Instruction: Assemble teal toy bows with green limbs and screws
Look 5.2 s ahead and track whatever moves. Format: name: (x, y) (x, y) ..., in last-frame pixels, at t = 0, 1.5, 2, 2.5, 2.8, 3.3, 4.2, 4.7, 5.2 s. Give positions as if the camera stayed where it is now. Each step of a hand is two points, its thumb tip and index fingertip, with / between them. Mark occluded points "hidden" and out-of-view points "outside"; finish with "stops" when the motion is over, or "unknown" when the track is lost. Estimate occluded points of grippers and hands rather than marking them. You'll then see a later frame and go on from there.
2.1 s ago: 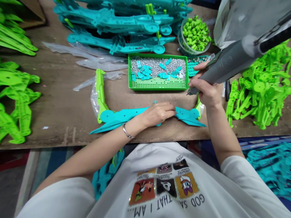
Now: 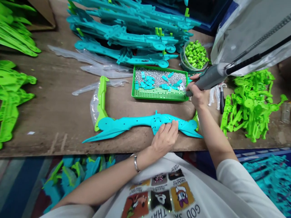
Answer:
grey electric screwdriver: (209, 79) hidden (206, 82) (192, 76) (194, 76) (172, 99) (188, 74) (190, 75) (181, 124)
left hand: (176, 133)/(179, 123) (177, 133)/(180, 124) (163, 129)/(152, 110) (159, 132)/(145, 111) (159, 131)/(145, 111) (158, 131)/(145, 112) (159, 131)/(145, 111) (159, 132)/(145, 111) (157, 131)/(145, 112)

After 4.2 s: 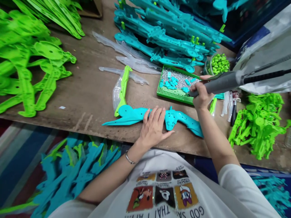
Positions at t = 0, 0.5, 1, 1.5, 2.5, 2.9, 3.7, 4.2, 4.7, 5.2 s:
grey electric screwdriver: (219, 84) (226, 85) (212, 127) (218, 113) (213, 82) (236, 101) (229, 104) (224, 85) (241, 89) (237, 121)
right hand: (199, 81)/(199, 83) (204, 82)/(204, 84) (183, 127)/(187, 119) (193, 109)/(195, 101) (193, 82)/(194, 81) (207, 97)/(209, 94) (202, 106)/(203, 100) (206, 83)/(208, 81) (217, 87)/(216, 86) (208, 119)/(212, 115)

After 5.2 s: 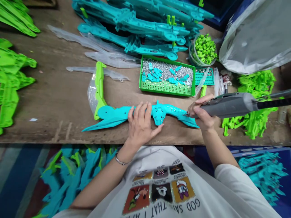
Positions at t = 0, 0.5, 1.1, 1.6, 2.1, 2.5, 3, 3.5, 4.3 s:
grey electric screwdriver: (223, 106) (236, 78) (219, 71) (248, 109) (232, 88) (222, 75) (205, 66) (199, 77) (162, 90)
teal toy bow with green limbs: (154, 113) (153, 112) (154, 112) (154, 112) (154, 112) (158, 112) (158, 111) (160, 110) (161, 109)
left hand: (163, 124)/(152, 103) (162, 123)/(152, 104) (162, 123)/(152, 103) (162, 124)/(152, 103) (163, 124)/(152, 103) (165, 124)/(161, 107) (166, 125)/(169, 113) (165, 125)/(171, 116) (165, 124)/(170, 119)
right hand: (195, 108)/(198, 103) (210, 77)/(211, 76) (199, 70)/(202, 72) (217, 104)/(221, 101) unknown

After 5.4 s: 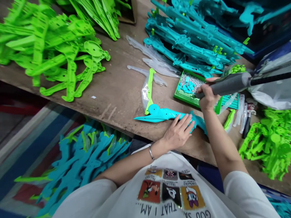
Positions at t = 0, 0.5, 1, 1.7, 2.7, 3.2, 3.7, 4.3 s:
grey electric screwdriver: (226, 85) (206, 105) (207, 100) (220, 84) (227, 82) (185, 94) (203, 100) (236, 98)
right hand: (205, 83)/(209, 81) (175, 108)/(176, 112) (174, 103)/(176, 97) (197, 80)/(200, 79) (196, 79)/(200, 78) (149, 100)/(152, 105) (172, 97)/(171, 86) (219, 103)/(234, 90)

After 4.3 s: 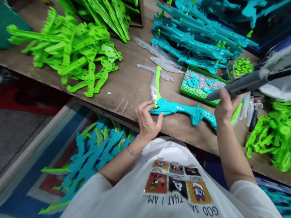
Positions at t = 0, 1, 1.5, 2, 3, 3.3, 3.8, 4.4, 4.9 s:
teal toy bow with green limbs: (193, 113) (189, 117) (189, 119) (187, 116) (184, 111) (181, 110) (195, 112) (189, 116) (192, 116)
left hand: (164, 116)/(157, 107) (158, 114)/(161, 114) (159, 114)/(161, 117) (152, 102)/(149, 104) (214, 141)/(208, 142) (212, 138)/(207, 139) (188, 123)/(190, 111) (178, 116)/(176, 104) (196, 128)/(202, 110)
right hand: (223, 91)/(236, 78) (161, 112)/(160, 99) (143, 109)/(145, 105) (200, 108)/(191, 105) (218, 145)/(215, 134) (213, 141)/(212, 131) (231, 111)/(226, 107) (224, 93)/(223, 90) (214, 119)/(213, 120)

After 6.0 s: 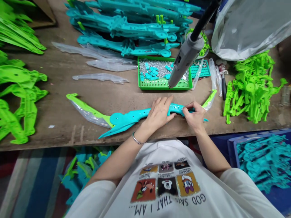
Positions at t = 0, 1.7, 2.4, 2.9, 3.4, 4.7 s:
teal toy bow with green limbs: (164, 110) (161, 108) (163, 105) (159, 116) (147, 111) (144, 121)
left hand: (174, 114)/(172, 97) (140, 117)/(136, 103) (110, 113)/(110, 104) (130, 127)/(125, 115) (118, 116)/(102, 109) (189, 123)/(189, 113)
right hand: (185, 108)/(185, 109) (203, 112)/(202, 108) (202, 111)/(205, 104) (194, 126)/(200, 125) (184, 119)/(183, 105) (198, 123)/(197, 113)

